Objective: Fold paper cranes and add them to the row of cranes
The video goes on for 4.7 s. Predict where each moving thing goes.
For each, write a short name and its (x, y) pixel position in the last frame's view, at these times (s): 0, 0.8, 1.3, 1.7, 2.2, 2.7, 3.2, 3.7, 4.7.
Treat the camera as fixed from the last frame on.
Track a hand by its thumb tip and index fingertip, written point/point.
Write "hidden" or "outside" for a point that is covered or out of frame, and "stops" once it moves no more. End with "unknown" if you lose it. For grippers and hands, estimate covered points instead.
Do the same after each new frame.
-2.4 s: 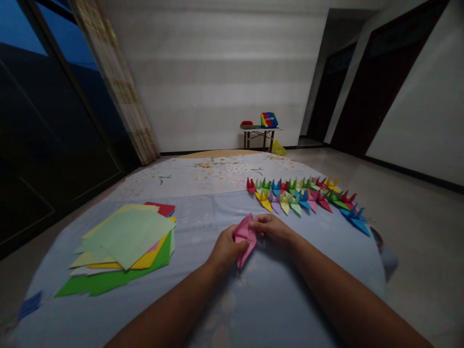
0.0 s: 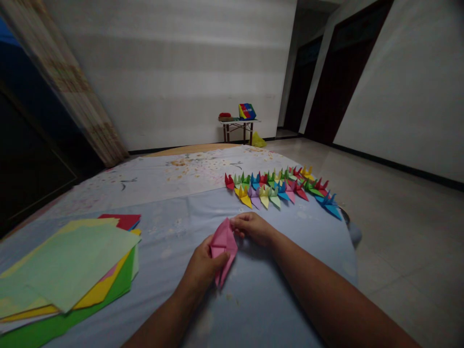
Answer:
partly folded pink paper crane: (224, 248) (226, 250) (220, 244) (219, 240) (222, 237) (223, 238) (222, 241) stops
left hand: (234, 253)/(230, 235) (232, 255)/(231, 236) (229, 246)/(225, 230) (227, 240)/(222, 225) (213, 231)/(222, 220) (221, 234)/(224, 221) (222, 237)/(218, 224) (220, 243)/(218, 241) (222, 252)/(224, 244)
right hand: (230, 221)/(230, 230) (230, 223)/(234, 229) (224, 227)/(225, 232) (223, 232)/(227, 229) (225, 228)/(228, 219) (225, 230)/(226, 220) (223, 235)/(223, 223) (227, 236)/(226, 227) (226, 236)/(220, 231)

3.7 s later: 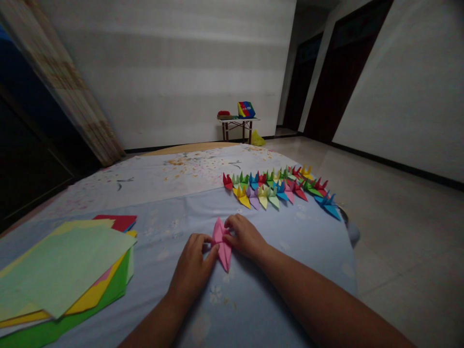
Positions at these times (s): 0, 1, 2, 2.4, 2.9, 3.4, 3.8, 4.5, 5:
left hand: (217, 245)/(215, 243) (219, 254)/(222, 246) (220, 256)/(223, 241) (221, 256)/(223, 242) (216, 254)/(221, 245) (220, 263)/(226, 250) (220, 268)/(228, 251) (220, 268)/(226, 250) (224, 269)/(230, 249)
right hand: (225, 237)/(224, 229) (224, 238)/(218, 232) (228, 241)/(223, 235) stops

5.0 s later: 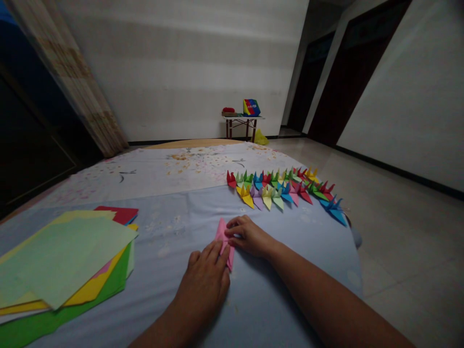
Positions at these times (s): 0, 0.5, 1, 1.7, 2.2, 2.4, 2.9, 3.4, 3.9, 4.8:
right hand: (229, 243)/(224, 237) (217, 226)/(224, 230) (220, 227)/(223, 230) (225, 218)/(223, 219) (223, 220)/(222, 220) (222, 220)/(222, 220) (221, 220)/(221, 220) (225, 214)/(225, 216) (217, 227)/(222, 225) (224, 221)/(222, 221)

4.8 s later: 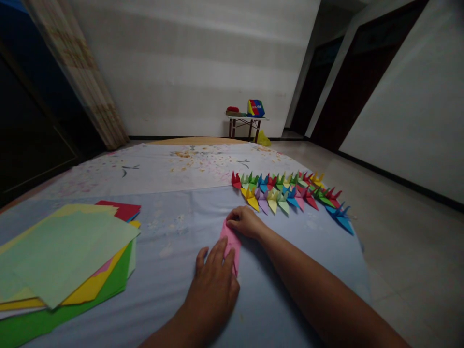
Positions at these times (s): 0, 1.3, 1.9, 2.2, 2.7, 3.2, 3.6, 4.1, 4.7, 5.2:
left hand: (231, 275)/(236, 251) (219, 270)/(233, 251) (230, 262)/(233, 252) (230, 263)/(232, 251) (230, 263)/(231, 250) (238, 284)/(232, 250) (231, 263)/(231, 251) (230, 262)/(229, 244) (230, 263)/(229, 244) (230, 263)/(234, 244)
right hand: (228, 223)/(226, 222) (233, 248)/(230, 237) (232, 253)/(231, 237) (232, 253)/(231, 238) (232, 253)/(231, 238) (233, 254)/(231, 238) (233, 255)/(231, 239) (233, 259)/(231, 239) (237, 237)/(233, 234) (233, 234)/(230, 228)

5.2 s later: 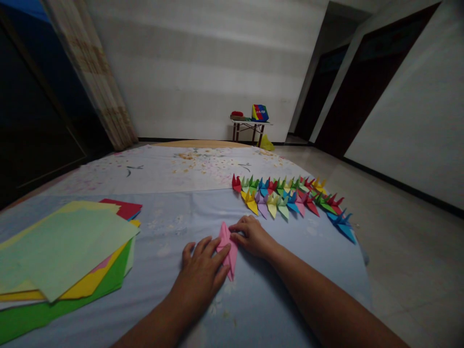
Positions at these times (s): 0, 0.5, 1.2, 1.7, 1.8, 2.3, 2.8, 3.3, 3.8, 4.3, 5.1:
right hand: (231, 236)/(228, 231) (230, 237)/(227, 230) (230, 236)/(227, 229) (226, 227)/(228, 228) (226, 225)/(228, 227) (219, 225)/(227, 226) (221, 226)/(226, 226) (221, 218)/(228, 221) (225, 215)/(228, 219) (225, 231)/(232, 234) (225, 230)/(232, 233)

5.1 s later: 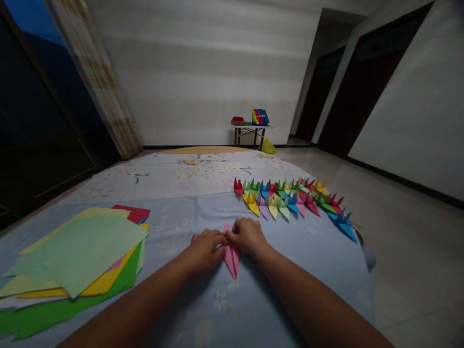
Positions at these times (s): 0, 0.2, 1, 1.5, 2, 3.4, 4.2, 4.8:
left hand: (226, 249)/(230, 248) (225, 246)/(229, 243) (224, 246)/(231, 235) (224, 246)/(231, 231) (225, 246)/(231, 230) (225, 247)/(231, 239) (226, 248)/(235, 235) (227, 249)/(236, 237)
right hand: (228, 231)/(235, 234) (228, 231)/(234, 232) (230, 231)/(232, 235) (230, 230)/(231, 235) (234, 238)/(229, 235) stops

